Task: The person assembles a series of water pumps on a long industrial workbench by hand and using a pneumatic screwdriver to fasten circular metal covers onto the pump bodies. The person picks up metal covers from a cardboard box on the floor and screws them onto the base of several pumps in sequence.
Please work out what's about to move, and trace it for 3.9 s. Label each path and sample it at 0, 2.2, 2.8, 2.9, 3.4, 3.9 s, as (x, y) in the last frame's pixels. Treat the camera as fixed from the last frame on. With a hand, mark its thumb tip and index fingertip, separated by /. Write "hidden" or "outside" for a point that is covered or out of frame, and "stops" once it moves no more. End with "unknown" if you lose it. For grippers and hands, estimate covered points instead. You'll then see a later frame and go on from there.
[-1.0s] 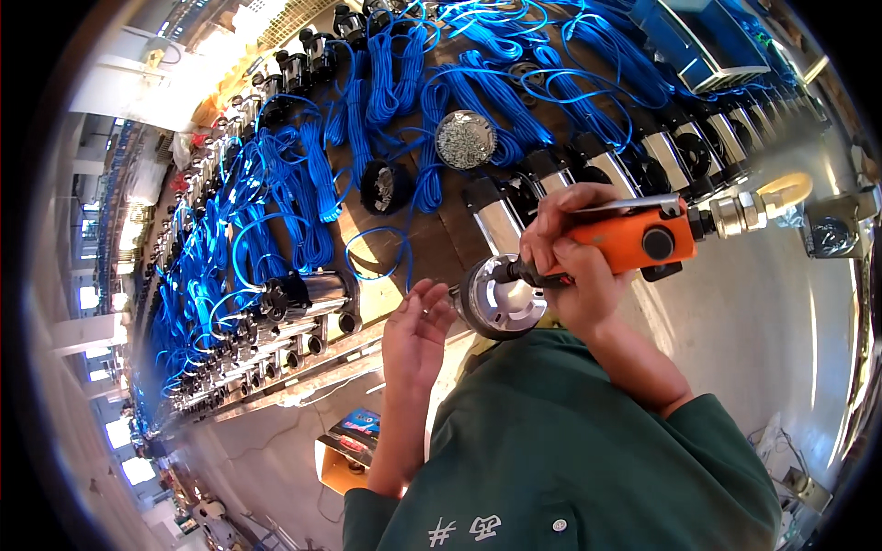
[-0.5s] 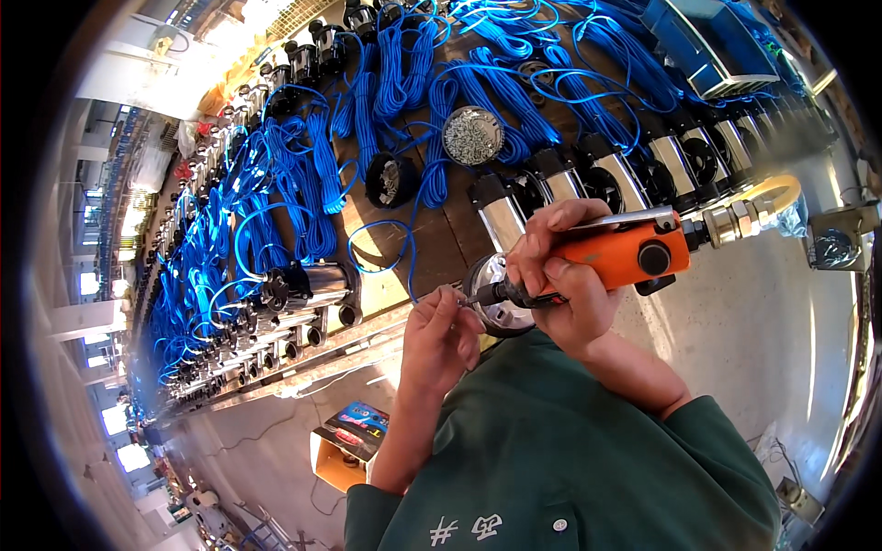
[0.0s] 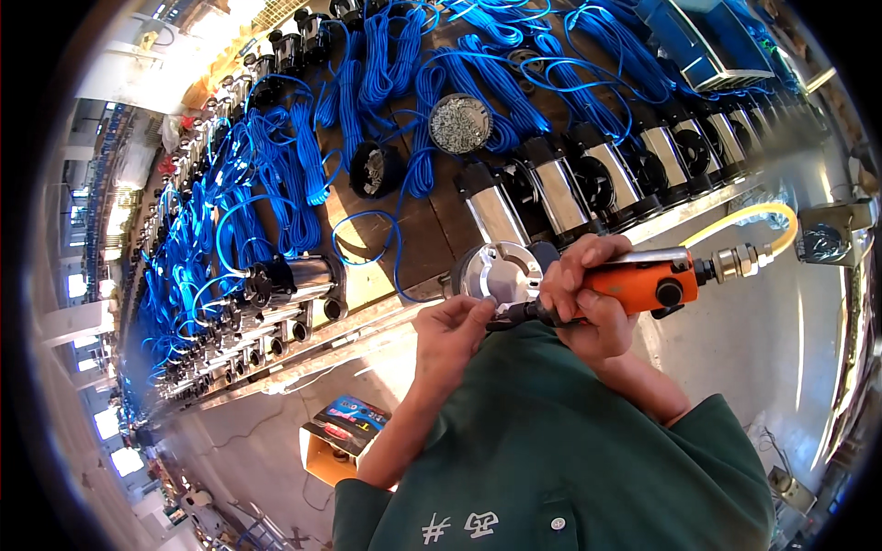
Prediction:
orange pneumatic screwdriver: (631, 285) (668, 272) (640, 271) (675, 250) (592, 172) (574, 162)
steel water pump with black ends: (499, 281) (499, 281) (516, 282) (518, 275) (462, 276) (381, 289)
left hand: (485, 301)/(492, 316) (541, 320)/(537, 284) (534, 302)/(523, 237) (532, 304)/(527, 241) (491, 307)/(469, 246) (417, 360)/(328, 335)
right hand: (585, 297)/(590, 254) (611, 273)/(631, 238) (581, 269)/(587, 240) (618, 241)/(626, 209) (576, 155)/(569, 157) (407, 228)/(396, 240)

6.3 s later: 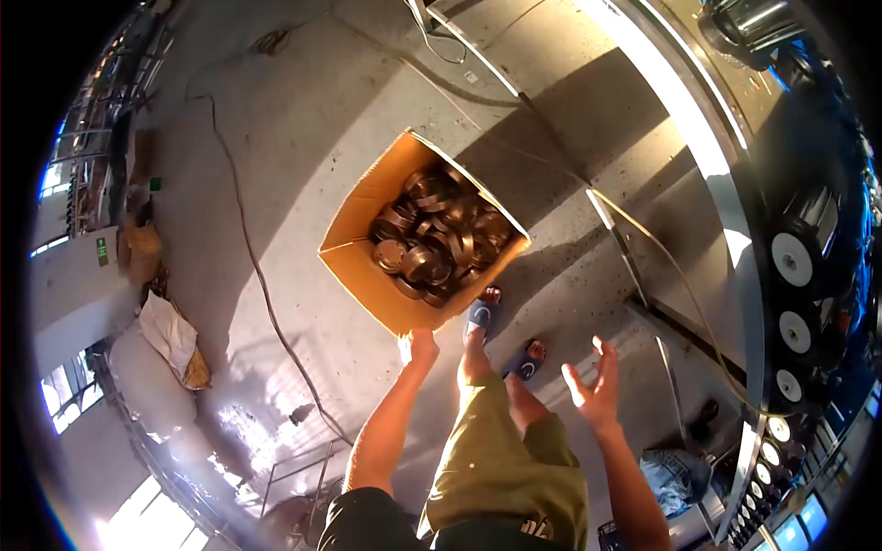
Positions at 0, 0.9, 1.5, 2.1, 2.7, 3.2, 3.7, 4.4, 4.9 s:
open cardboard box: (425, 234) (480, 281) (480, 281) (480, 281) (480, 281) (480, 281) (480, 281) (480, 281) hidden
pair of round metal covers: hidden (442, 288) (405, 372) (824, 398) (844, 348) stops
bunch of perforated metal covers: hidden (508, 276) (480, 319) (802, 473) (806, 441) stops
left hand: (427, 333)/(426, 335) (461, 298)/(463, 285) (403, 374)/(390, 352) unknown
right hand: (570, 363)/(600, 335) (486, 295)/(496, 281) (501, 316)/(506, 312) (809, 497)/(813, 486) (822, 440)/(817, 435) (843, 434)/(840, 427) (837, 425)/(829, 417) (854, 338)/(868, 288) (811, 255)/(820, 238)

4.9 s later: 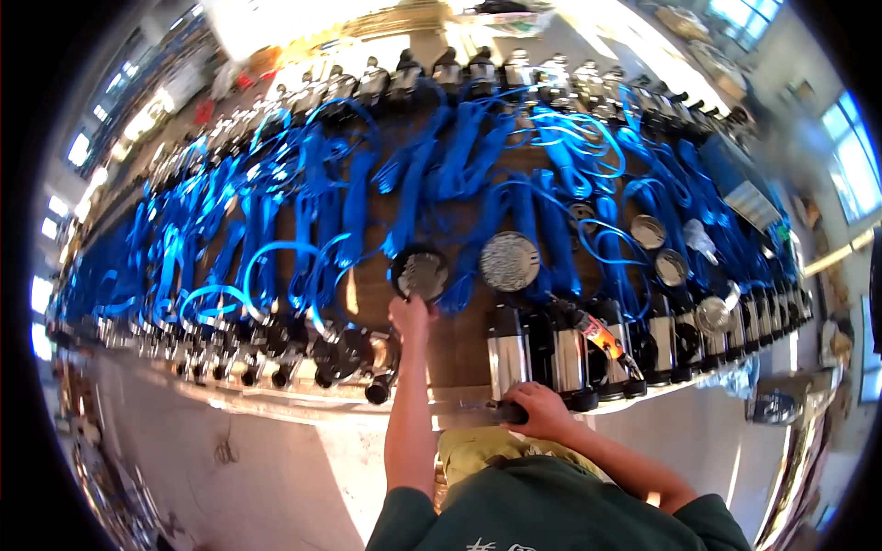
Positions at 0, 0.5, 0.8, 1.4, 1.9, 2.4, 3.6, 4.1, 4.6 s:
steel water pump with black ends: (509, 358) (506, 370) (505, 366) (503, 359) (506, 370) (505, 349) (546, 417) (546, 417) (555, 420)
black bowl of small fasteners: (419, 274) (609, 239) (640, 253) stops
round metal dish of screws: (510, 262) (510, 262) (510, 262) (511, 260) (592, 243) stops
black round plate with centre hole: hidden hidden hidden hidden hidden hidden hidden (495, 347) (556, 423)
left hand: (412, 295)/(417, 296) (582, 247)/(581, 253) (625, 258)/(619, 261) (521, 286)/(500, 229) (590, 271)/(594, 216) (455, 304)/(454, 309) (495, 361)/(481, 348) (472, 350)/(493, 333) (567, 442)/(546, 411)
right hand: (507, 425)/(508, 399) (494, 421)/(491, 405) (491, 421)/(486, 399) (500, 423)/(501, 402) (500, 420)/(499, 403) (494, 411)/(496, 394) (643, 391)/(653, 379) (640, 360)/(644, 343) (625, 363)/(627, 350)

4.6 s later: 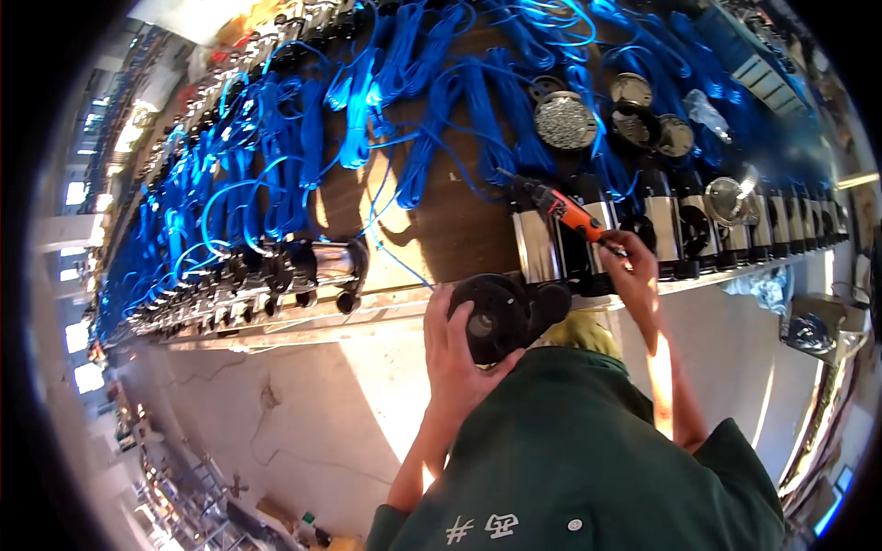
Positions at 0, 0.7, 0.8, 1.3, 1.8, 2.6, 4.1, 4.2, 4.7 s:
orange pneumatic screwdriver: (571, 214) (571, 214) (571, 214) (571, 214) (571, 214) (571, 214) (572, 220) (574, 219) (657, 270)
left hand: (514, 346)/(471, 304) (500, 356)/(498, 301) (502, 357)/(498, 301) (505, 353)/(500, 298) (523, 361)/(491, 288) (419, 275)/(425, 271) (527, 104)/(542, 103) (539, 100)/(552, 100) (547, 80)/(556, 84)
right hand: (602, 252)/(607, 236) (567, 284)/(568, 267) (560, 290)/(563, 273) (552, 300)/(557, 280) (594, 237)/(595, 226) (568, 129)/(570, 126) (547, 187)/(537, 196) (546, 186)/(535, 197) (628, 239)/(614, 232)

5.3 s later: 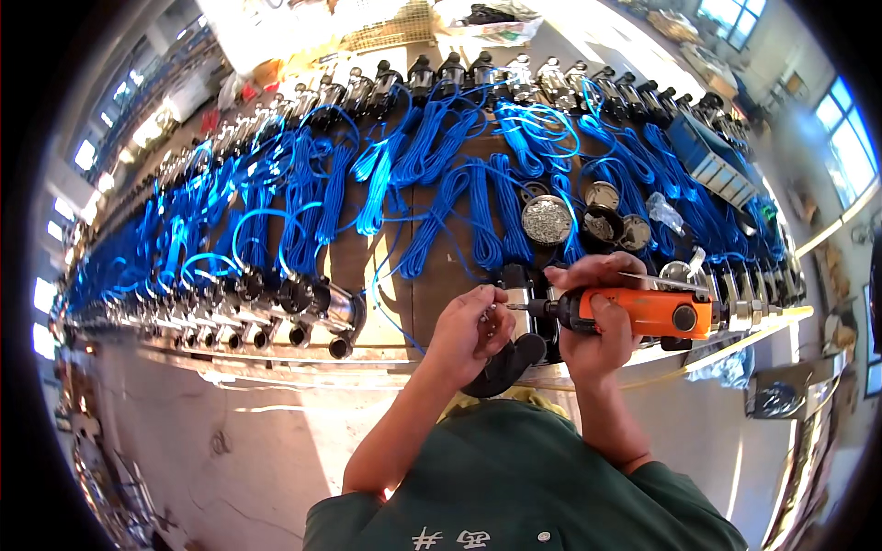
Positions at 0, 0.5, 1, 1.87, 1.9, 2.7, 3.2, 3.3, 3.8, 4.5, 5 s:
orange pneumatic screwdriver: (641, 313) (610, 328) (611, 346) (541, 292) (539, 293) (556, 326) (543, 343) (547, 347) (550, 358) (528, 376) (555, 345)
steel water pump with black ends: (502, 364) (502, 364) (502, 364) (485, 362) (485, 361) (476, 358) stops
black round plate with centre hole: (488, 375) (488, 375) (488, 375) (476, 359) stops
left hand: (486, 286)/(502, 297) (467, 305)/(489, 308) (472, 307)/(491, 313) (454, 366)/(441, 365) (458, 370)/(445, 371) (415, 382)/(422, 373) (437, 379)/(453, 381) (441, 379)/(457, 381) (463, 382)/(475, 381) (431, 387)/(431, 373) (438, 363)/(450, 361)
right hand: (600, 299)/(610, 258) (568, 313)/(577, 271) (564, 326)/(572, 283) (504, 301)/(507, 275) (502, 303)/(504, 277) (511, 336)/(509, 298) (497, 362)/(496, 320) (502, 364)/(501, 323) (511, 374)/(506, 339) (490, 380)/(482, 370) (511, 348)/(511, 316)

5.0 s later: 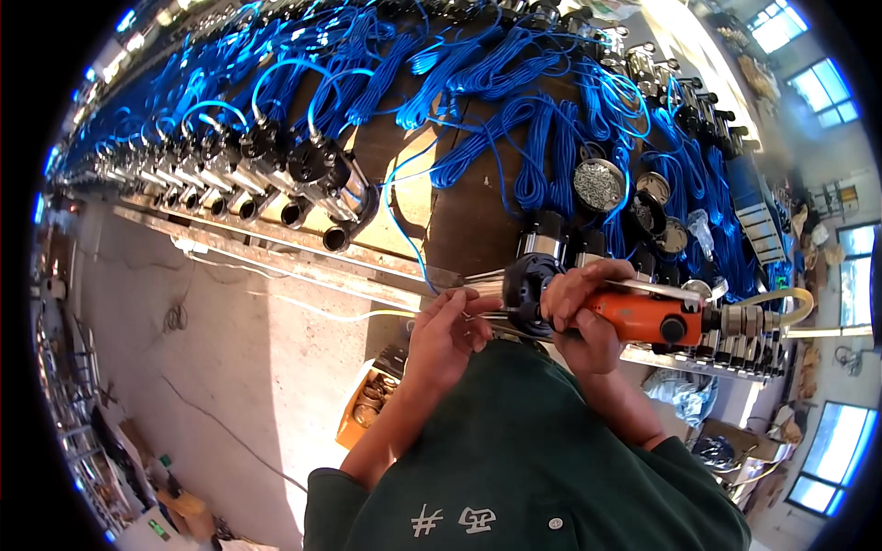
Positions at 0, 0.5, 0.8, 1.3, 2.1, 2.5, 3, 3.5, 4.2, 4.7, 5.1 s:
orange pneumatic screwdriver: (639, 317) (630, 227) (638, 253) (625, 228) (610, 221) (613, 224) (622, 222) (627, 223) (605, 195) (598, 186) (655, 218)
steel water pump with black ends: (513, 295) (513, 295) (513, 295) (513, 295) (513, 295) (513, 295) (513, 295) (540, 264) (526, 269) (520, 267) (513, 264)
black round plate with centre hole: (535, 293) (535, 293) (535, 293) (535, 293) (535, 293) (535, 293) (535, 293) (579, 251) (564, 251) (559, 248) (554, 245)
left hand: (460, 289)/(474, 291) (504, 204)/(512, 210) (496, 207)/(504, 206) (513, 199)/(517, 210) (513, 197)/(518, 209) (512, 196)/(514, 209) (524, 195)/(522, 210) (542, 203)/(531, 225) (527, 217)/(521, 222) (521, 220)/(516, 222) (522, 230)/(497, 235)
right hand: (572, 302)/(594, 266) (598, 228)/(604, 209) (605, 250)/(610, 230) (599, 211)/(607, 199) (583, 201)/(593, 191) (587, 203)/(597, 193) (599, 203)/(605, 193) (606, 209)/(613, 199) (587, 189)/(586, 182) (578, 182)/(577, 179) (635, 201)/(636, 194)

